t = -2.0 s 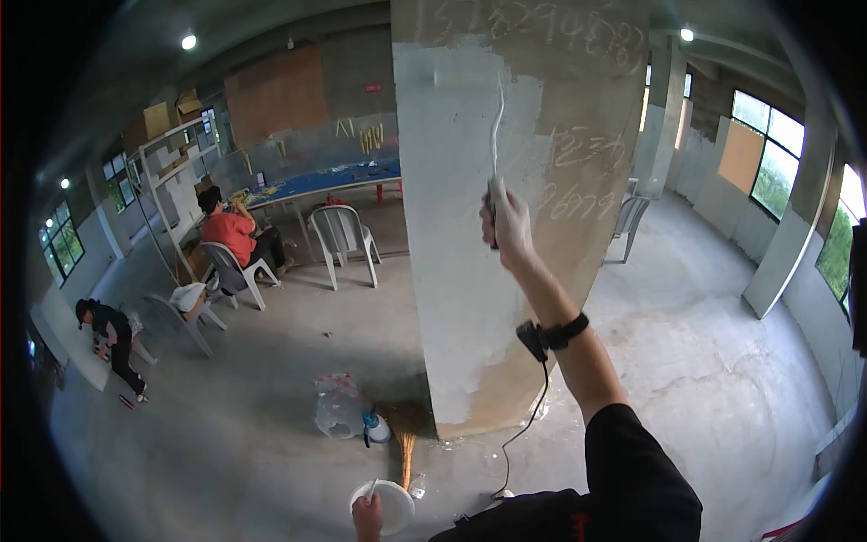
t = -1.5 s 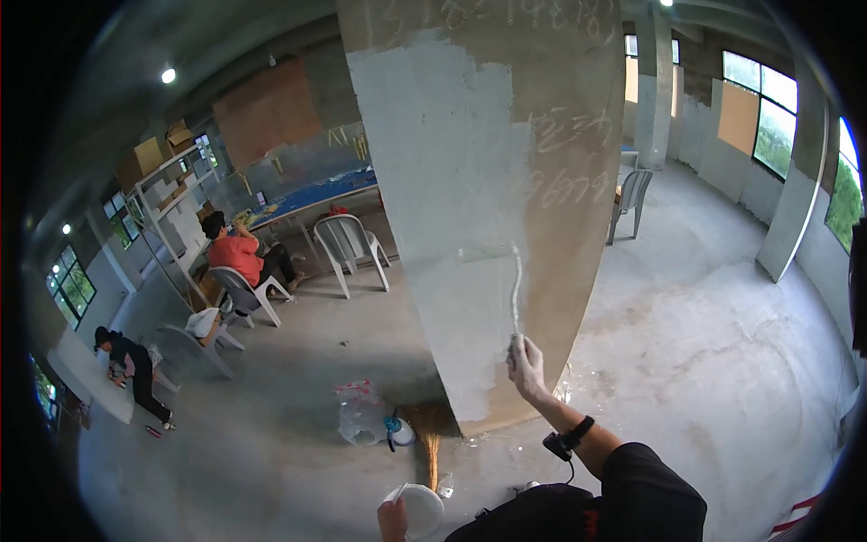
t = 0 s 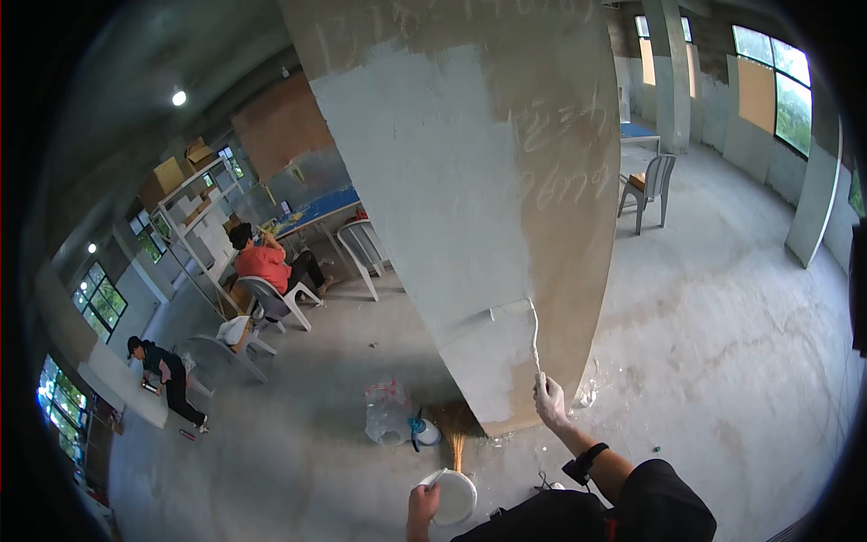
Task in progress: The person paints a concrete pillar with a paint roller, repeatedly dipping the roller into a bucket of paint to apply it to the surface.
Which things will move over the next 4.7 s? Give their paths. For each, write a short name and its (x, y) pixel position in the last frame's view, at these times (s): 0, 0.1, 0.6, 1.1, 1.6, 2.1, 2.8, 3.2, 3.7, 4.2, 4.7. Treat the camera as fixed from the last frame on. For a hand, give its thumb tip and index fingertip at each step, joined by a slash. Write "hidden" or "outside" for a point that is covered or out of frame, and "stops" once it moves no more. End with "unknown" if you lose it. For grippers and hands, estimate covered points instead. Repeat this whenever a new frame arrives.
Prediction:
small paint roller: (535, 333) (531, 316) (502, 102) (514, 181) (527, 283) (466, 85) (527, 314) (542, 371) (468, 443) (474, 468) (488, 466)
white paint bucket: (450, 497) (451, 498) (449, 500) (452, 496) (457, 501) (456, 500) (448, 503) (444, 499) (443, 481) (459, 478) (470, 473)
left hand: (437, 485)/(432, 491) (437, 486)/(433, 493) (436, 486)/(431, 494) (440, 484)/(435, 492) (446, 487)/(440, 493) (445, 488)/(440, 496) (429, 495)/(433, 507) (426, 488)/(429, 500) (414, 468)/(423, 477) (438, 465)/(442, 474) (455, 458)/(458, 467)
right hand: (539, 374)/(537, 389) (535, 361)/(533, 375) (510, 151)/(505, 185) (523, 250)/(523, 272) (536, 334)/(535, 355) (479, 137)/(477, 171) (539, 357)/(542, 378) (557, 395)/(564, 413) (517, 447)/(532, 447) (514, 460)/(516, 457) (510, 465)/(524, 460)

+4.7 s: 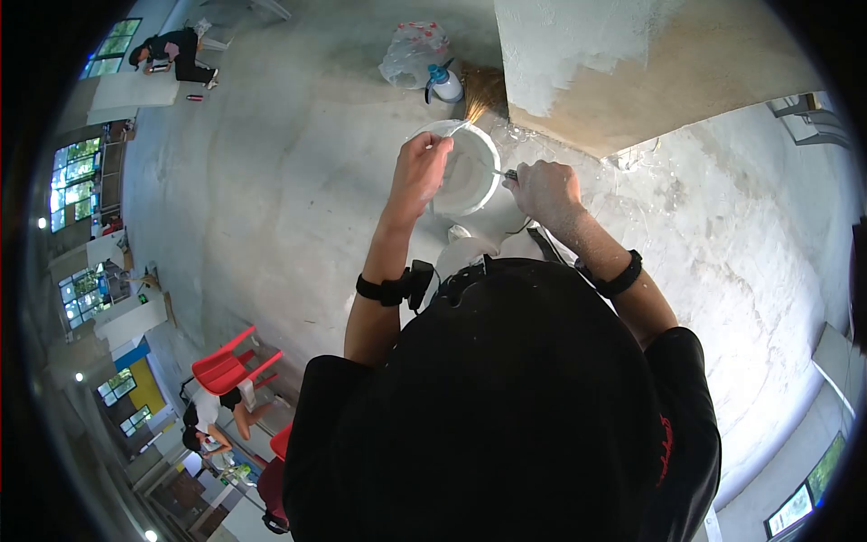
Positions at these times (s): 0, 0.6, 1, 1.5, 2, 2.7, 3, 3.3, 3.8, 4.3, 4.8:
small paint roller: (488, 168) (516, 155) (535, 157) (540, 150) (611, 98) (691, 66) (678, 79) (677, 81) (705, 52) hidden hidden
white paint bucket: (459, 169) (479, 173) (482, 164) (478, 172) (447, 175) (394, 177) (393, 175) (400, 173) (413, 175) (410, 186) (406, 183)
left hand: (450, 140)/(449, 153) (456, 144)/(460, 155) (457, 136)/(458, 146) (461, 142)/(464, 154) (430, 152)/(429, 159) (378, 158)/(378, 165) (371, 156)/(370, 165) (378, 152)/(378, 161) (391, 154)/(389, 163) (392, 167)/(387, 179) (390, 160)/(388, 172)
right hand: (513, 184)/(532, 188) (561, 189)/(581, 191) (581, 201)/(598, 205) (579, 199)/(594, 199) (614, 160)/(618, 176) (651, 99)/(633, 100) (640, 122)/(628, 131) (647, 123)/(632, 136) (672, 97)/(651, 109) (708, 46)/(682, 62) unknown

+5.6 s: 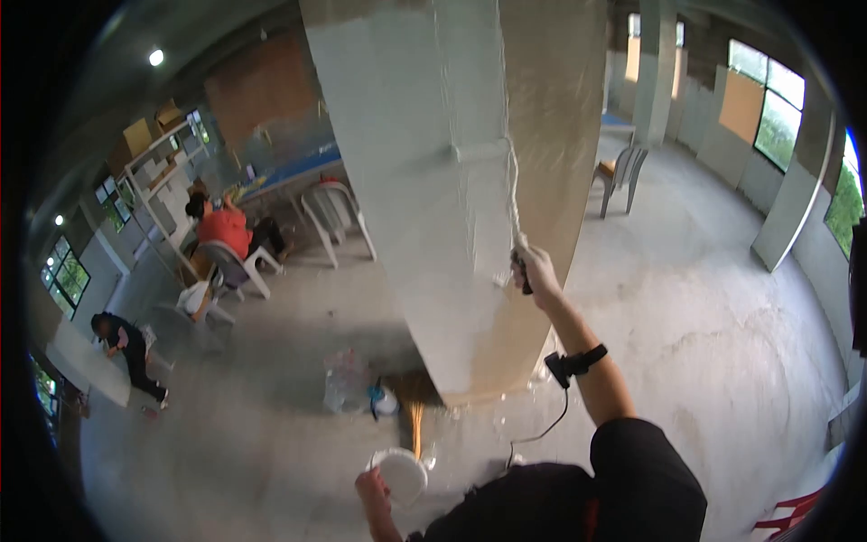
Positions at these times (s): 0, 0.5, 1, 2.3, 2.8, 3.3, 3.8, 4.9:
small paint roller: (513, 182) (517, 287) (522, 324) (529, 153) (523, 48) (523, 164) (525, 281) (519, 323)
white paint bucket: (398, 477) (401, 473) (407, 469) (412, 465) (408, 471) (408, 468) (411, 467) (424, 461)
left hand: (375, 466)/(376, 478) (381, 464)/(383, 472) (388, 460)/(389, 469) (394, 453)/(391, 462) (390, 459)/(389, 467) (391, 456)/(389, 464) (393, 455)/(392, 464) (405, 452)/(404, 462)
right hand: (519, 237)/(516, 261) (522, 327)/(523, 348) (529, 356)/(531, 375) (529, 202)/(526, 229) (525, 90)/(521, 120) (525, 216)/(523, 244) (532, 320)/(533, 343) (526, 351)/(526, 371)

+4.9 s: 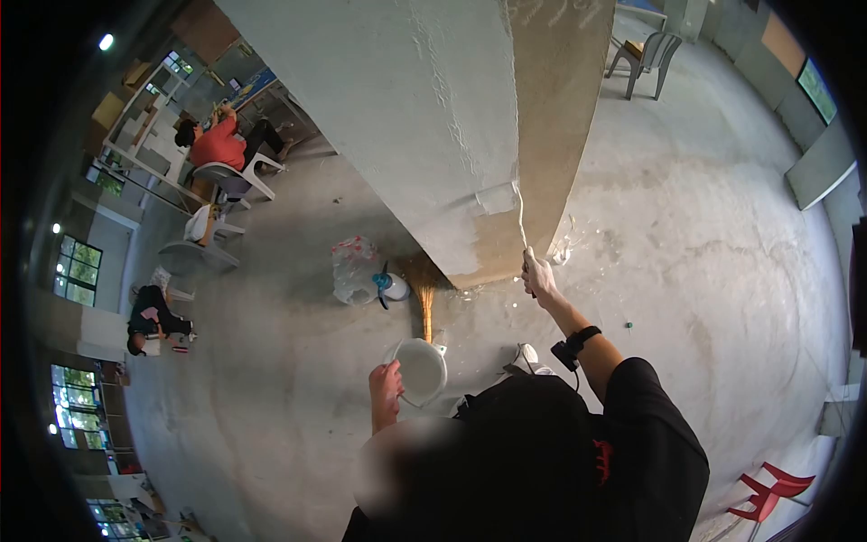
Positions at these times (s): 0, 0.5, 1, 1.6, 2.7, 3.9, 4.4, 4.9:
small paint roller: (522, 214) (502, 131) outside (469, 63) outside (516, 161) outside outside
right hand: (528, 247)/(528, 270) (512, 187)/(509, 217) (468, 15)/(469, 55) (480, 128)/(481, 162) outside/(410, 2) (515, 213)/(507, 239) outside/(512, 32) outside/(507, 3)

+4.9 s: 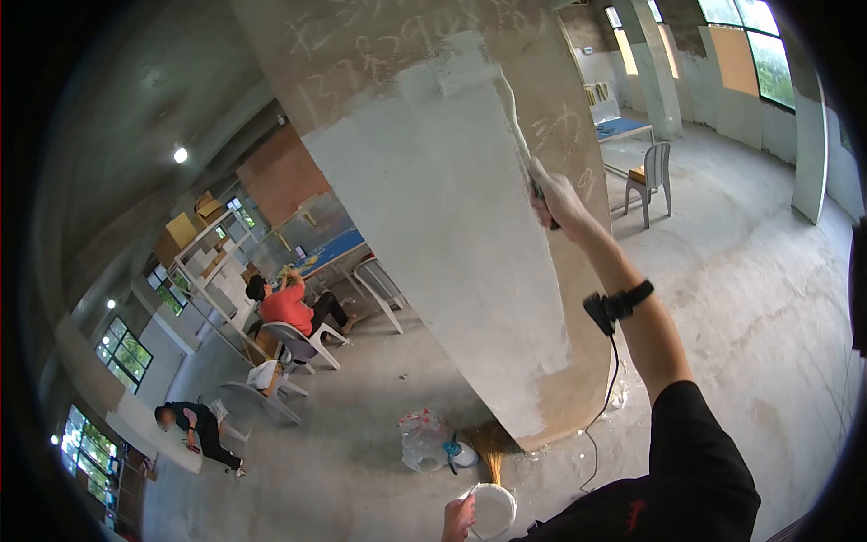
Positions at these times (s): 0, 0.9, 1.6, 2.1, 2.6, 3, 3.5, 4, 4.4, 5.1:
small paint roller: (515, 117) (579, 357) (567, 299) (555, 174) (556, 164) (580, 277) (590, 361) (574, 279) (537, 123) (550, 106)
right hand: (534, 162)/(537, 196) (589, 386)/(595, 405) (580, 339)/(580, 364) (553, 154)/(556, 186) (573, 210)/(576, 241) (593, 319)/(597, 344) (599, 385)/(601, 405) (590, 322)/(587, 346) (564, 166)/(566, 195) (575, 152)/(577, 183)

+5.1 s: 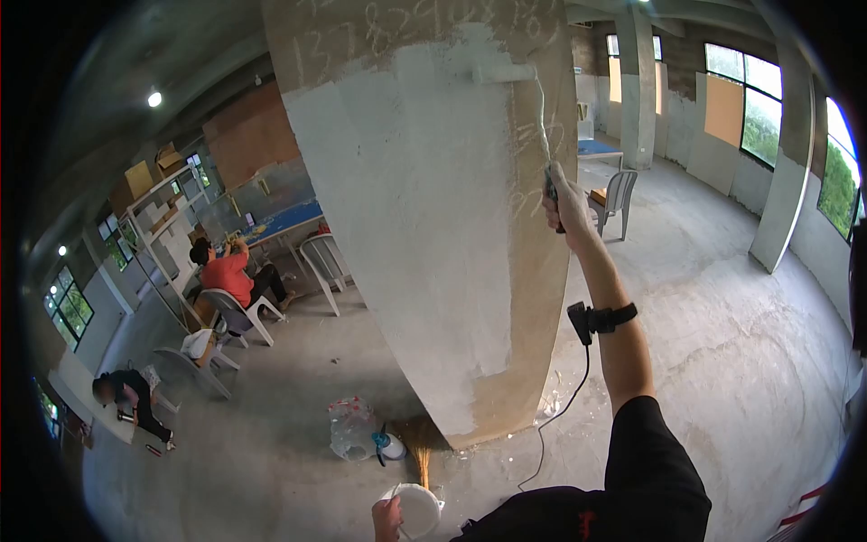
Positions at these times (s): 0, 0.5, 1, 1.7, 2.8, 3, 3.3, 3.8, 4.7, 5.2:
small paint roller: (542, 117) (547, 252) (538, 351) (534, 264) (531, 274) (531, 328) (531, 371) (508, 398) (452, 462) (452, 469)
white paint bucket: (412, 511) (421, 508) (425, 505) (427, 509) (419, 507) (422, 504) (428, 498) (438, 473) (421, 461) (417, 468)
left hand: (396, 498)/(398, 507) (405, 497)/(402, 506) (406, 494)/(406, 503) (407, 499)/(409, 508) (400, 499)/(402, 510) (402, 499)/(403, 513) (406, 493)/(407, 504) (420, 467)/(422, 478) (426, 440)/(430, 456) (429, 447)/(428, 459)
right hand: (555, 166)/(550, 195) (558, 298)/(553, 324) (547, 381)/(545, 402) (538, 309)/(529, 332) (532, 319)/(527, 335) (533, 368)/(532, 382) (537, 403)/(542, 419) (532, 422)/(546, 435) (471, 473)/(485, 458) (475, 485)/(476, 463)

